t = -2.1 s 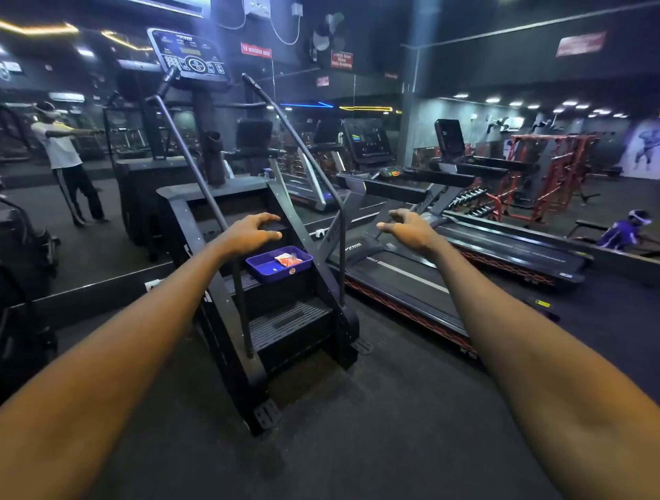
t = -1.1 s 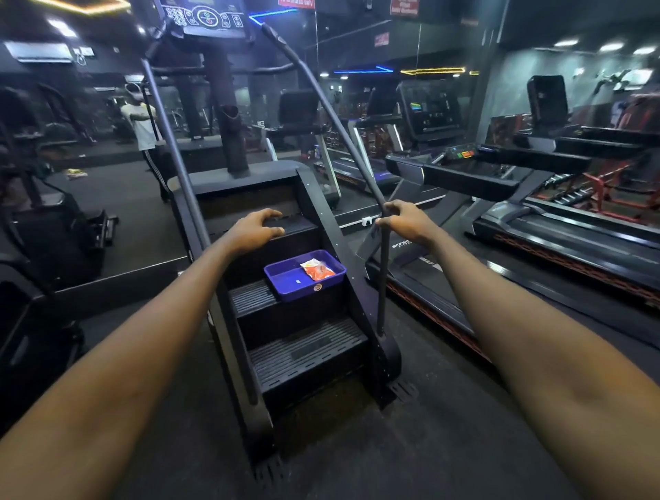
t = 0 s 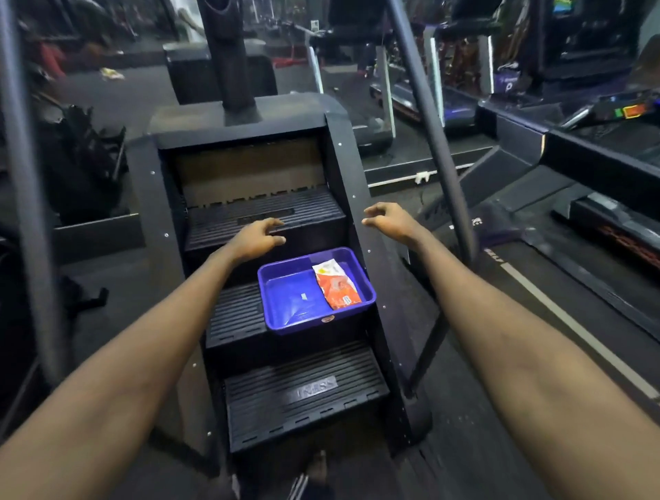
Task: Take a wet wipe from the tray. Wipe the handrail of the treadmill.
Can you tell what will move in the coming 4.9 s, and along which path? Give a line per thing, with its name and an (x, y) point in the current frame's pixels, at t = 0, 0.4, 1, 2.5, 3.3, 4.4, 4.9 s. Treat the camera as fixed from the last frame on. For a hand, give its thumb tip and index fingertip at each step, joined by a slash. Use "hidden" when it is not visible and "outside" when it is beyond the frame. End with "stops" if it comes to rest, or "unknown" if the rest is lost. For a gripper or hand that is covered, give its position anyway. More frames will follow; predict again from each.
white wet wipe: hidden hidden hidden (343, 275) (342, 260) (356, 285) (410, 326)
left hand: (284, 241)/(283, 225) (299, 241)/(297, 232) (300, 268)/(297, 263) (301, 277)/(300, 273) (296, 267)/(294, 262) (291, 287)/(291, 271) (331, 315)/(337, 294)
right hand: (361, 225)/(364, 217) (344, 235)/(344, 233) (340, 273)/(334, 278) (341, 277)/(341, 278) (341, 258)/(341, 268) (359, 283)/(356, 286) (410, 323)/(406, 315)

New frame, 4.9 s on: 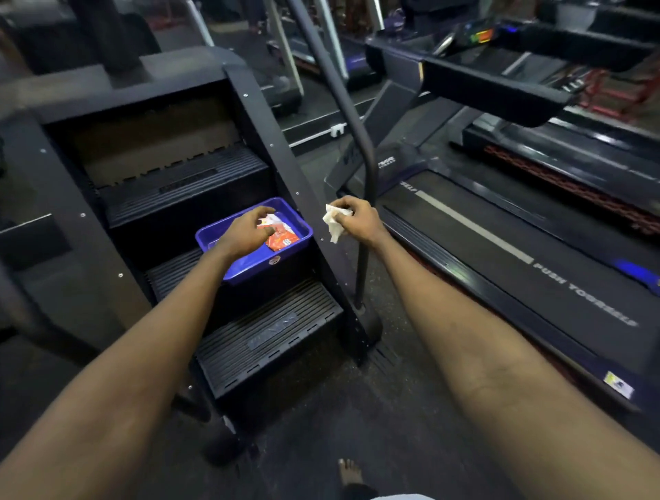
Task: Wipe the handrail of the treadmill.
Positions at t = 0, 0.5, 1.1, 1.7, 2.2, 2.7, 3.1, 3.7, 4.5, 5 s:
white wet wipe: (335, 221) (488, 238) outside outside outside (613, 51) (550, 68) (536, 80) (536, 81) (547, 76)
left hand: (271, 230)/(273, 214) (348, 236)/(355, 215) (525, 178)/(532, 156) (563, 106)/(563, 85) (573, 79)/(564, 63) (550, 80)/(540, 71) (527, 78)/(519, 71) (517, 79)/(513, 69) (553, 91)/(533, 88) (550, 92)/(545, 91)
right hand: (335, 218)/(331, 213) (494, 235)/(490, 226) outside outside outside (613, 56)/(604, 52) (558, 67)/(543, 67) (542, 80)/(534, 84) (542, 81)/(539, 86) (553, 75)/(550, 81)

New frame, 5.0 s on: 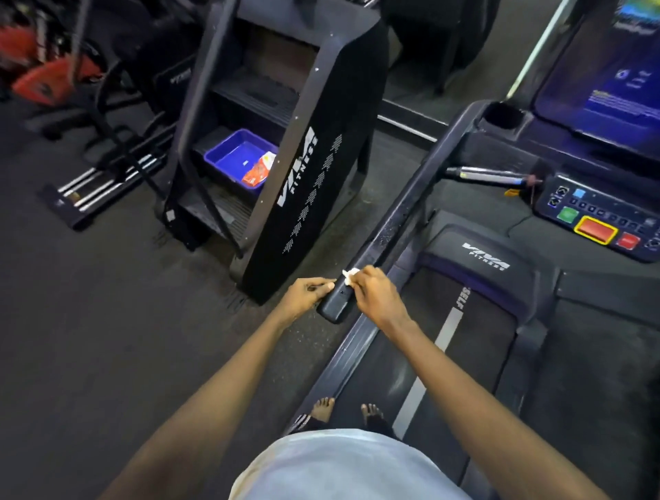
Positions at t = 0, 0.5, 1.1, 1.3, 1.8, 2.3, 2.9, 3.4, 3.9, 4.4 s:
white wet wipe: (351, 275) (335, 303) (355, 298) (357, 301) (349, 315) (360, 287) (345, 276) (335, 280) (325, 287) (350, 268)
left hand: (331, 289)/(337, 284) (315, 305)/(324, 305) (326, 299)/(328, 300) (329, 302)/(329, 299) (332, 303)/(330, 297) (332, 304)/(327, 297) (321, 308)/(321, 304) (308, 313)/(314, 313) (293, 309)/(300, 308) (326, 294)/(332, 289)
right hand: (355, 284)/(352, 285) (342, 308)/(338, 308) (351, 321)/(355, 296) (343, 330)/(358, 298) (339, 333)/(351, 305) (367, 294)/(364, 280) (365, 289)/(343, 272) (340, 273)/(337, 277) (323, 284)/(331, 291) (355, 291)/(349, 268)

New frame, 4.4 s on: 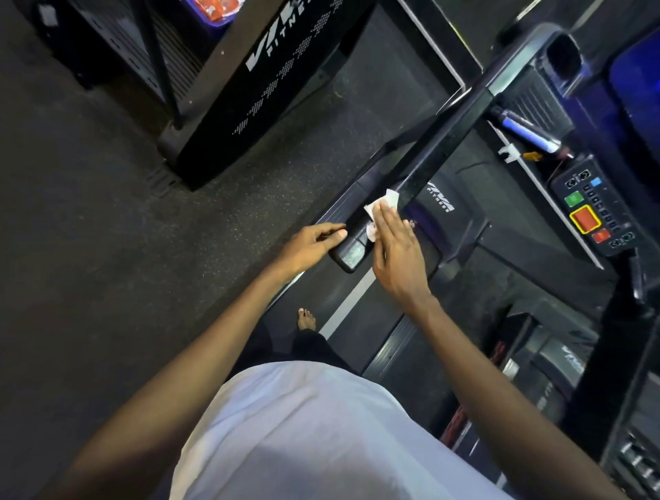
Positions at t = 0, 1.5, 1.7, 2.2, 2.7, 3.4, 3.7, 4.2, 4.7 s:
white wet wipe: (381, 211) (389, 227) (413, 204) (413, 182) (393, 186) (379, 182) (403, 164) (425, 177) (420, 192)
left hand: (344, 235)/(346, 228) (381, 229)/(369, 210) (385, 229)/(368, 208) (391, 230)/(365, 206) (385, 231)/(366, 213) (384, 230)/(361, 206) (385, 232)/(359, 205) (386, 213)/(378, 194) (389, 212)/(384, 190)
right hand: (381, 240)/(378, 210) (390, 227)/(374, 221) (411, 213)/(411, 199) (412, 200)/(409, 176) (404, 182)/(395, 180) (386, 175)/(389, 185) (411, 174)/(404, 167) (422, 185)/(435, 169) (423, 194)/(420, 184)

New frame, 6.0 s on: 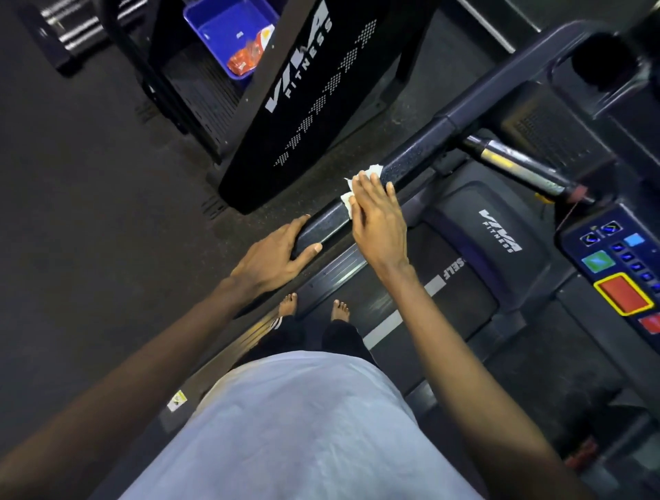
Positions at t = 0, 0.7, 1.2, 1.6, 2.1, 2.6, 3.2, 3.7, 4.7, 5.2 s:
white wet wipe: (361, 187) (345, 195) (336, 192) (352, 176) (365, 199) (394, 193) (387, 198) (405, 185) (383, 159) (363, 169)
left hand: (318, 245)/(306, 214) (314, 239)/(309, 225) (301, 228)/(307, 214) (312, 231)/(312, 213) (323, 234)/(318, 196) (332, 235)/(325, 194) (345, 232)/(330, 191) (348, 229)/(330, 195) (357, 207)/(352, 187) (346, 207)/(345, 190)
right hand: (357, 200)/(359, 178) (350, 188)/(351, 187) (335, 186)/(349, 186) (351, 183)/(355, 175) (360, 204)/(385, 187) (384, 196)/(394, 187) (382, 204)/(385, 191) (402, 191)/(394, 183) (385, 173)/(380, 157) (364, 165)/(375, 172)

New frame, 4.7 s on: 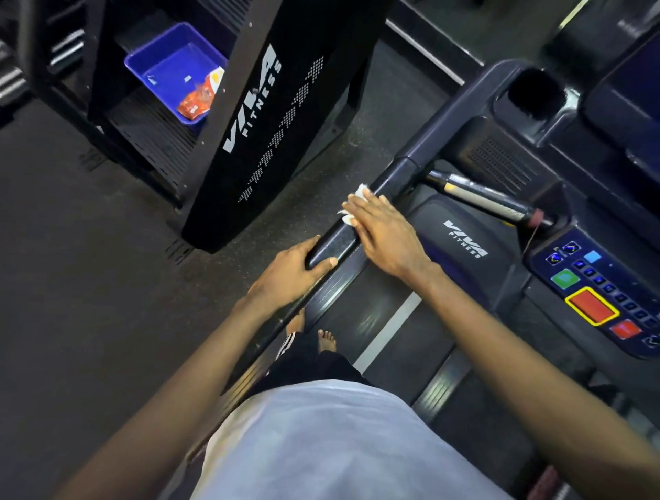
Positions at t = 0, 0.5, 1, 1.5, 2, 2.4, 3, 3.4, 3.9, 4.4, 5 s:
white wet wipe: (353, 205) (334, 215) (353, 190) (385, 193) (400, 202) (402, 195) (386, 166) (365, 178) (385, 166) (408, 185) (399, 205)
left hand: (334, 258)/(326, 236) (324, 259)/(319, 238) (325, 256)/(325, 221) (338, 249)/(337, 213) (350, 247)/(341, 206) (364, 240)/(349, 196) (362, 237)/(346, 198) (351, 236)/(341, 205) (354, 231)/(348, 200) (358, 235)/(359, 192) (359, 234)/(363, 192)
right hand: (357, 220)/(349, 202) (335, 212)/(346, 216) (354, 193)/(359, 196) (379, 207)/(392, 183) (393, 200)/(388, 198) (395, 200)/(393, 196) (382, 180)/(381, 167) (357, 183)/(369, 180) (387, 181)/(385, 168) (402, 188)/(399, 187) (392, 209)/(379, 215)

